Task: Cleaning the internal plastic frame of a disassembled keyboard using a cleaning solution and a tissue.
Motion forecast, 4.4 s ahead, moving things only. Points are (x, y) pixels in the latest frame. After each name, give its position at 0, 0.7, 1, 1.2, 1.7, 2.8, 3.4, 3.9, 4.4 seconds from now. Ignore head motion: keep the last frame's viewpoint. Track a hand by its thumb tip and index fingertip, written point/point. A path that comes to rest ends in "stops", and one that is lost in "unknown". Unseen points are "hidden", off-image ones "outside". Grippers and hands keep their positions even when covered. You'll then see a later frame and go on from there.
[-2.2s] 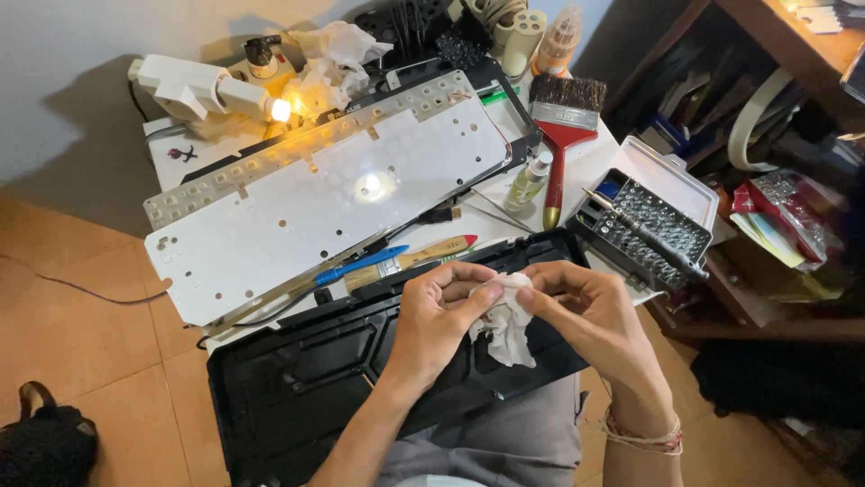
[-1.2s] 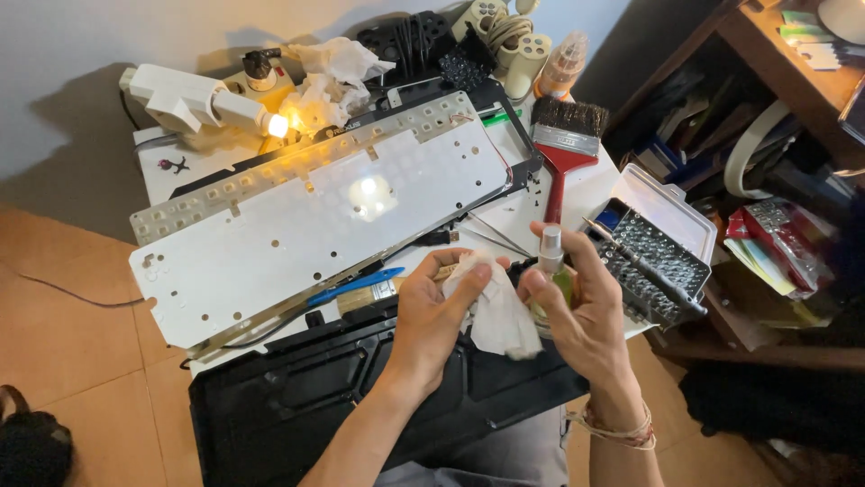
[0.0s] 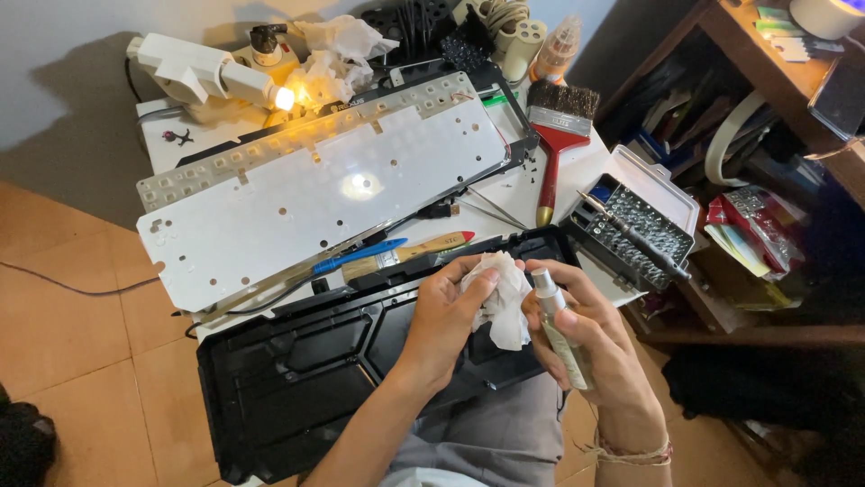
crumpled white tissue: (501, 298) (498, 292) (494, 280) (500, 274) (523, 270) (482, 315) (415, 349) (330, 351) (326, 368)
small clear spray bottle with green label: (561, 331) (544, 316) (532, 319) (534, 312) (574, 251) (538, 184) stops
left hand: (494, 273)/(502, 264) (498, 274)/(502, 258) (503, 271)/(511, 259) (513, 268)/(519, 260) (530, 243)/(512, 234) (460, 292)/(469, 279) (320, 368)/(320, 337) (215, 412)/(207, 383) (148, 462)/(162, 417)
right hand: (559, 309)/(522, 270) (523, 309)/(517, 275) (514, 306)/(506, 275) (520, 300)/(514, 270) (567, 248)/(577, 187) (480, 316)/(485, 299) (429, 328)/(434, 321) (318, 393)/(290, 378) (311, 447)/(282, 398)

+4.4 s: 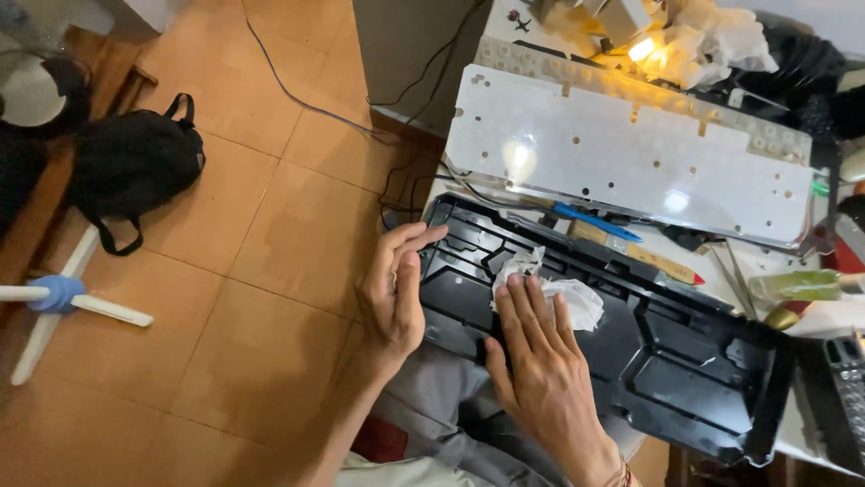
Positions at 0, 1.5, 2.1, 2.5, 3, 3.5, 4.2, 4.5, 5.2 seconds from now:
crumpled white tissue: (551, 292) (443, 273) (449, 308) (465, 296) (447, 293) (496, 329) (538, 344) (525, 329) (521, 296)
black plastic keyboard bottom case: (600, 331) (577, 326) (583, 332) (586, 334) (591, 337) stops
left hand: (409, 254)/(425, 229) (331, 265)/(368, 203) (339, 270)/(376, 208) (331, 265)/(372, 207) (342, 275)/(383, 209) (403, 354)/(439, 268) (428, 349)/(456, 265) (486, 378)/(519, 290) (356, 283)/(396, 217)
right hand: (486, 341)/(498, 287) (399, 335)/(392, 284) (424, 365)/(402, 324) (451, 320)/(445, 311) (417, 326)/(412, 329) (456, 399)/(457, 344) (520, 394)/(512, 356) (502, 382)/(491, 353) (468, 348)/(477, 319)

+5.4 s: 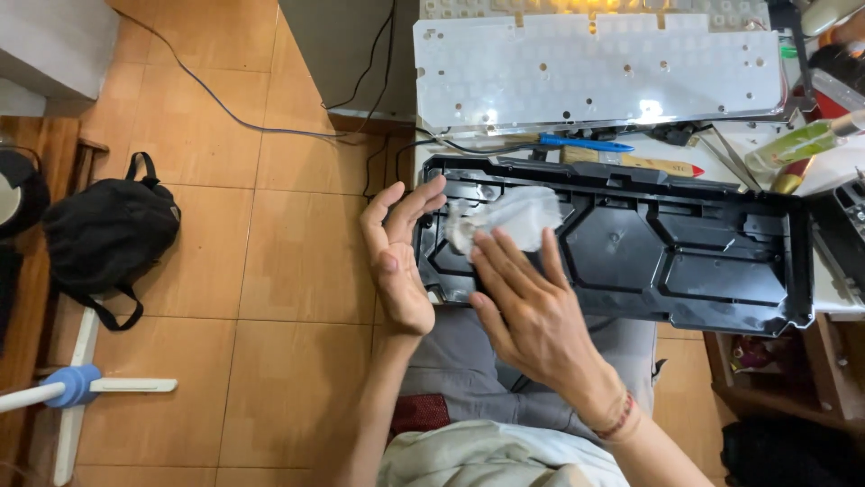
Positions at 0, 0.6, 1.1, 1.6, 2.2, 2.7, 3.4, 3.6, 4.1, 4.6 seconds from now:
crumpled white tissue: (507, 218) (484, 228) (498, 247) (513, 297) (512, 218) (480, 210) (443, 209) (452, 218) (450, 147) (437, 147)
left hand: (381, 256)/(401, 184) (435, 262)/(455, 212) (483, 261)/(482, 257) (500, 273)/(502, 263) (392, 235)/(397, 196) (391, 262)/(369, 196) (383, 269)/(361, 198) (386, 261)/(370, 193) (385, 234)/(373, 170) (409, 233)/(391, 165)
right hand: (469, 292)/(467, 252) (489, 263)/(488, 261) (490, 273)/(494, 273) (512, 287)/(506, 271) (478, 252)/(471, 241) (443, 245)/(435, 243) (427, 248)/(425, 232) (427, 262)/(422, 262) (429, 187)/(431, 188) (439, 191)/(444, 194)

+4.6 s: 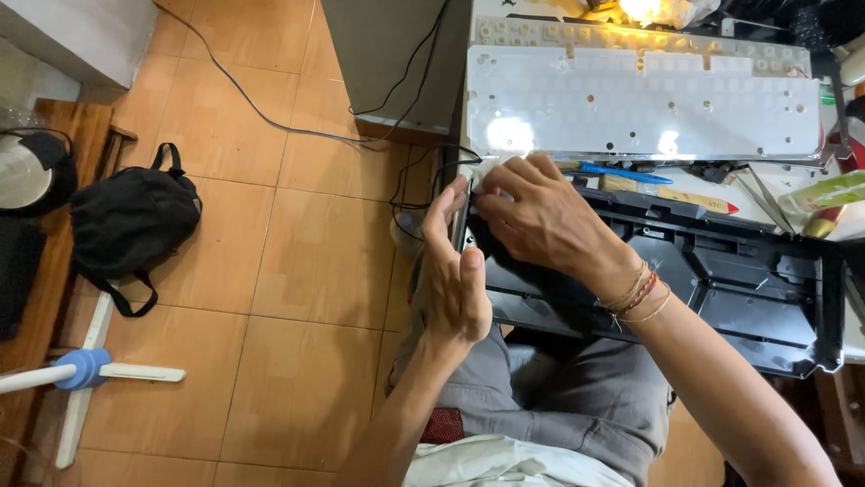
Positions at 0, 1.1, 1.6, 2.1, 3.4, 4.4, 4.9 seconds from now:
crumpled white tissue: (487, 169) (514, 196) (527, 203) (560, 214) (514, 203) (577, 246) (545, 241)
black plastic keyboard bottom case: (650, 276) (651, 277) (667, 304) (660, 310) (667, 310) stops
left hand: (471, 255)/(450, 186) (462, 216)/(451, 170) (528, 235)/(498, 170) (483, 250)/(497, 168) (478, 244)/(470, 164) (478, 244)/(474, 169) (478, 245)/(478, 167)
right hand: (485, 211)/(490, 215) (502, 225)/(499, 220) (525, 227)/(525, 224) (568, 247)/(555, 238) (497, 231)/(499, 231) (564, 235)/(558, 229) (551, 243)/(545, 249)

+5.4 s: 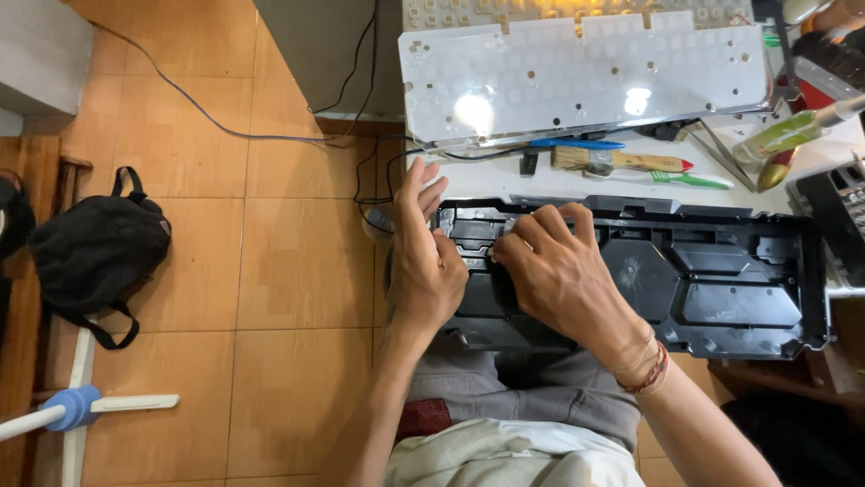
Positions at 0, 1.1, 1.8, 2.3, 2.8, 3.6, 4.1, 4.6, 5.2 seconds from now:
crumpled white tissue: (506, 235) (619, 259) (641, 233) (613, 250) (669, 317) (635, 324) (719, 275) (715, 304) (700, 231)
black plastic keyboard bottom case: (630, 277) (644, 278) (648, 280) (641, 278) stops
left hand: (430, 241)/(418, 163) (558, 299)/(537, 195) (622, 360)/(585, 219) (605, 357)/(576, 220) (611, 351)/(582, 219) (604, 344)/(593, 223) (665, 353)/(670, 230) (667, 347)/(657, 220) (653, 352)/(659, 227)
right hand: (505, 249)/(507, 253) (631, 268)/(619, 254) (621, 267)/(618, 238) (609, 285)/(601, 272) (661, 341)/(644, 330) (632, 370)/(618, 330) (720, 293)/(718, 272) (722, 326)/(715, 312) (712, 261)/(694, 233)

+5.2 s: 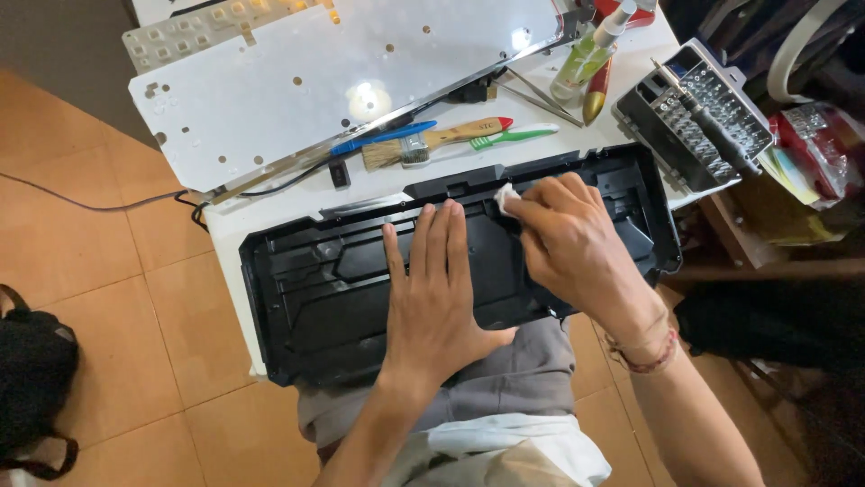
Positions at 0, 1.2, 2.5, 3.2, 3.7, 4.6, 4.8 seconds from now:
crumpled white tissue: (508, 199) (625, 282) (628, 269) (550, 231) (674, 184) (640, 262) (628, 289)
left hand: (517, 328)/(459, 211) (609, 283)/(610, 261) (624, 264)/(612, 252) (567, 293)/(531, 188) (571, 294)/(538, 195) (598, 298)/(539, 203) (600, 297)/(540, 202)
right hand: (529, 226)/(504, 203) (648, 278)/(634, 272) (624, 269)/(629, 245) (564, 249)/(549, 242) (679, 191)/(670, 183) (647, 267)/(648, 264) (650, 297)/(633, 293)

